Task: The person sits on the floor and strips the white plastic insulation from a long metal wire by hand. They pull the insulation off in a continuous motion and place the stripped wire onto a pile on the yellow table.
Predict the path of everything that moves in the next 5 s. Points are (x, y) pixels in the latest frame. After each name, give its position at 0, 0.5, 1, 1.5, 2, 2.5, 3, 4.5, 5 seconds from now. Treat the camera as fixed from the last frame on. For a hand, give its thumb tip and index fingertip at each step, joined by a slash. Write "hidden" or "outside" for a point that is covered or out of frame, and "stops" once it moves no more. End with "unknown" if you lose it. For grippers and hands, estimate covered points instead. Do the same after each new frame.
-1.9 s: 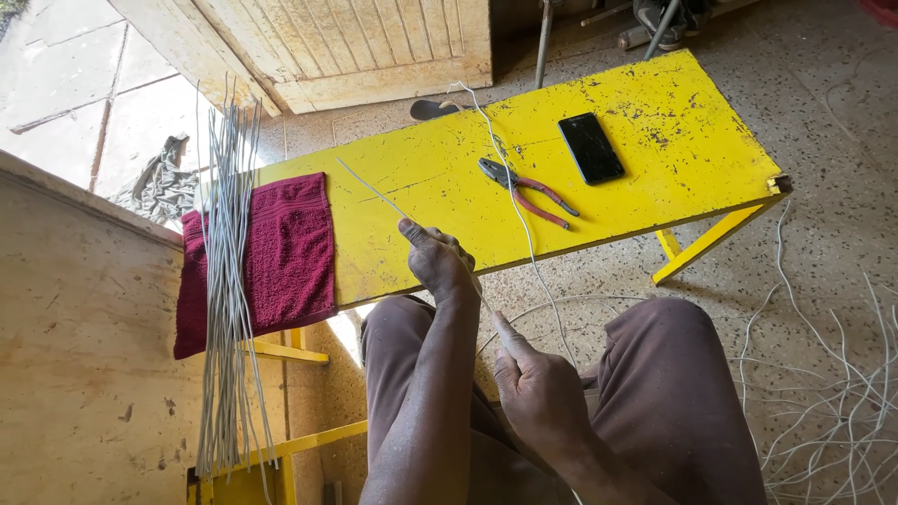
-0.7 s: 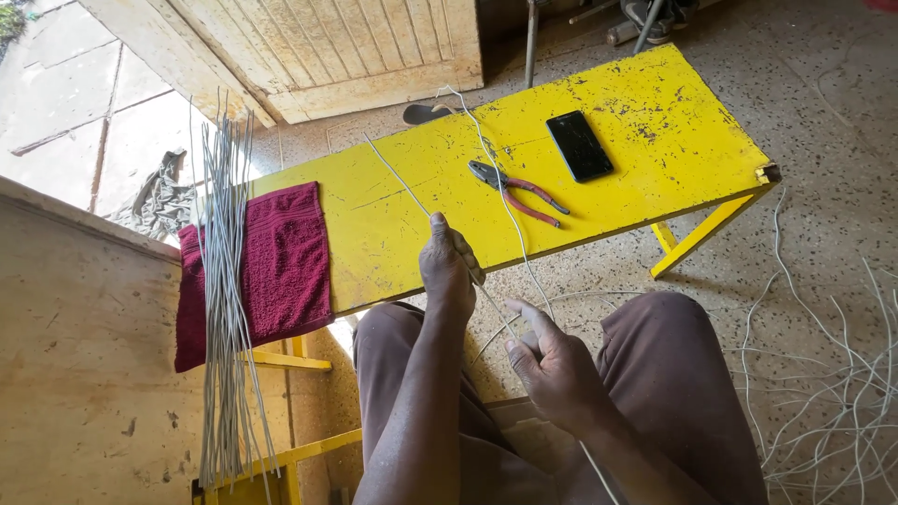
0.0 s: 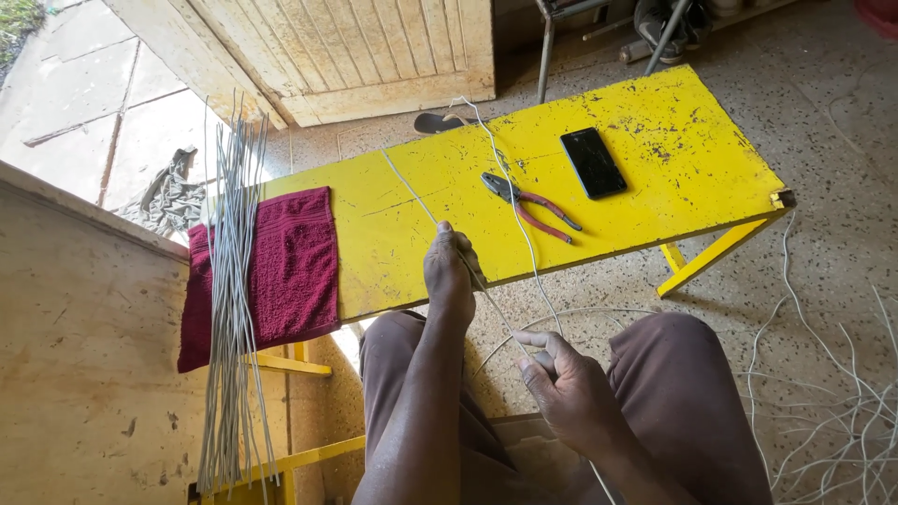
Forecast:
straight gray metal wire: (511, 327) (507, 338) (512, 342) (531, 353) (532, 338) (522, 346) (513, 344) (517, 326) (522, 318)
left hand: (441, 226)/(469, 245) (444, 223)/(455, 259) (455, 228)/(463, 244) (464, 233)/(490, 240) (414, 211)/(445, 213) (397, 196)/(421, 206) (391, 198)/(412, 211) (452, 219)/(470, 248) (455, 214)/(480, 231)
right hand: (522, 363)/(514, 339) (510, 363)/(499, 325) (517, 372)/(507, 327) (514, 362)/(512, 326) (529, 343)/(512, 303) (515, 354)/(498, 311) (509, 355)/(491, 316) (522, 350)/(510, 303) (529, 341)/(516, 298)

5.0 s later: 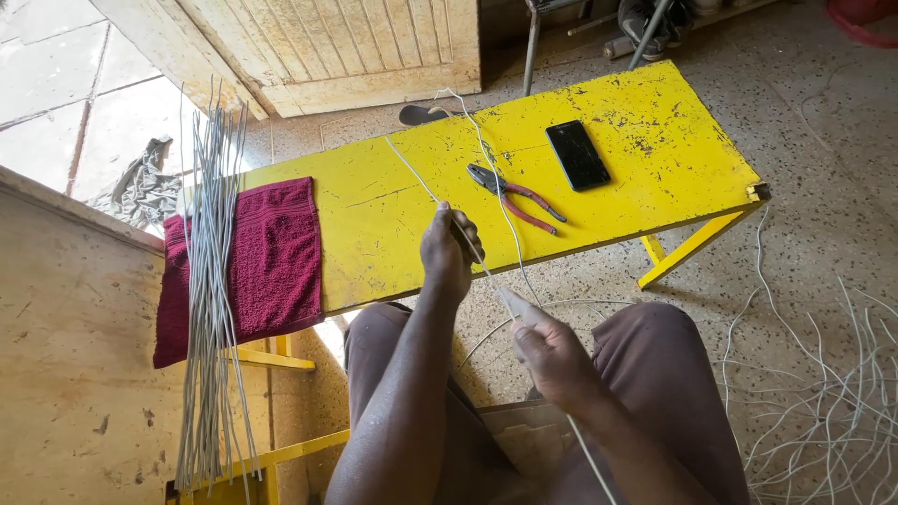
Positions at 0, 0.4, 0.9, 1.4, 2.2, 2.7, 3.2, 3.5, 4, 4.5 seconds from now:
straight gray metal wire: (508, 307) (509, 308) (501, 314) (499, 313) (462, 305) (462, 292) (464, 324) (463, 290) (433, 264) (446, 241)
left hand: (441, 204)/(467, 221) (429, 200)/(454, 221) (420, 201)/(441, 226) (427, 197)/(441, 228) (366, 198)/(388, 220) (405, 212)/(429, 226) (364, 213)/(394, 221) (414, 213)/(435, 243) (393, 212)/(421, 238) (439, 221)/(455, 254)
right hand: (516, 330)/(503, 288) (521, 330)/(502, 293) (512, 333)/(493, 301) (512, 334)/(493, 301) (523, 379)/(494, 369) (525, 383)/(502, 364) (527, 399)/(510, 370) (517, 384)/(504, 336) (524, 386)/(509, 347) (523, 376)/(508, 338)

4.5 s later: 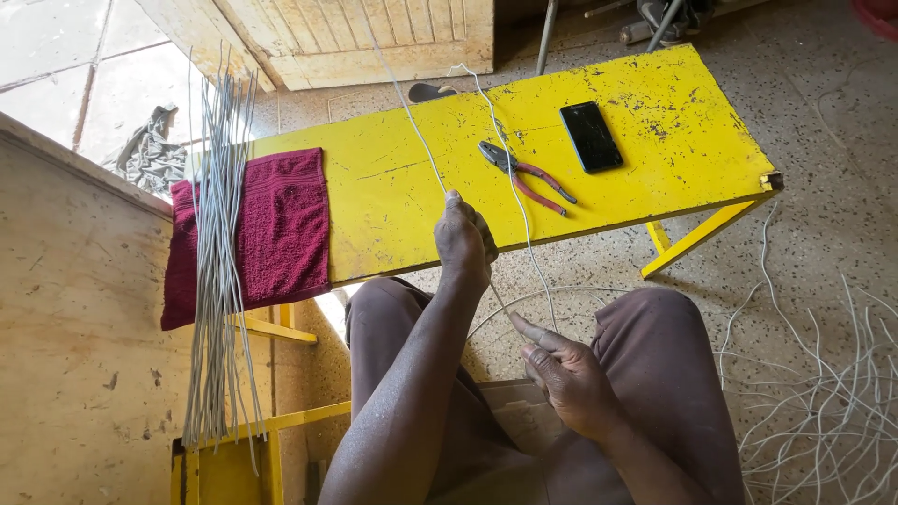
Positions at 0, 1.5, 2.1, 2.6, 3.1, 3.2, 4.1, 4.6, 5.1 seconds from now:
straight gray metal wire: (456, 213) (251, 225) (223, 249) hidden hidden hidden hidden hidden hidden
wavy wire with hooked end: (529, 241) (529, 241) (529, 241) (529, 241) (529, 241) (535, 238) (472, 230) (446, 224) (449, 217)
left hand: (449, 193)/(464, 227) (259, 201)/(276, 211) (231, 239)/(224, 234) (460, 220)/(453, 223) (551, 273)/(556, 292) (549, 272)/(557, 290) (451, 189)/(475, 202) (415, 195)/(435, 220) (441, 193)/(453, 218)
right hand: (526, 349)/(513, 312) (507, 366)/(492, 379) (546, 266)/(560, 264) (589, 150)/(620, 144) (573, 135)/(612, 121) (575, 135)/(612, 122) (530, 327)/(514, 291) (517, 338)/(509, 306) (525, 336)/(508, 307)

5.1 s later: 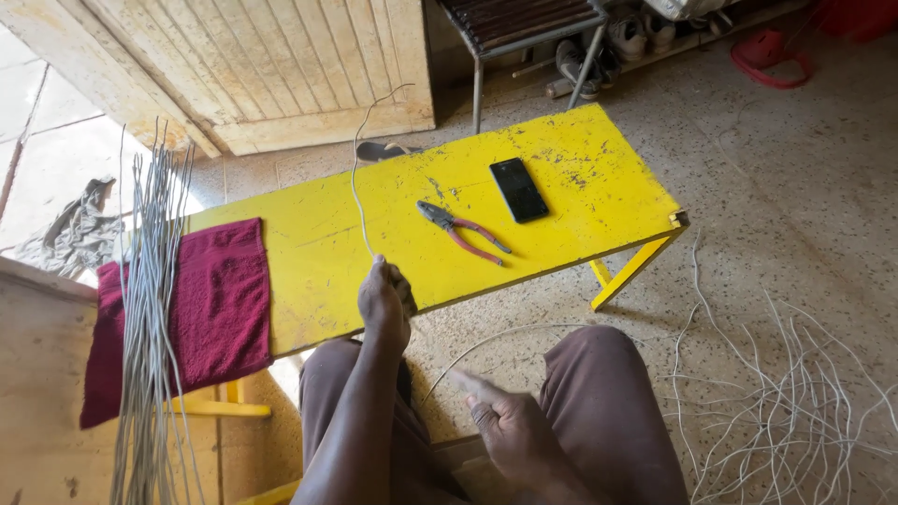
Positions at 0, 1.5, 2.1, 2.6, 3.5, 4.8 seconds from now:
wavy wire with hooked end: (386, 283) (404, 309) (413, 310) (409, 310) (371, 290) (379, 276)
left hand: (379, 258)/(392, 282) (387, 254)/(394, 286) (394, 251)/(400, 287) (374, 263)/(393, 295) (360, 268)/(385, 285) (369, 242)/(375, 280)
right hand: (468, 400)/(451, 370) (471, 382)/(455, 360) (460, 382)/(450, 346) (449, 390)/(443, 352) (463, 399)/(441, 362) (456, 414)/(439, 372)

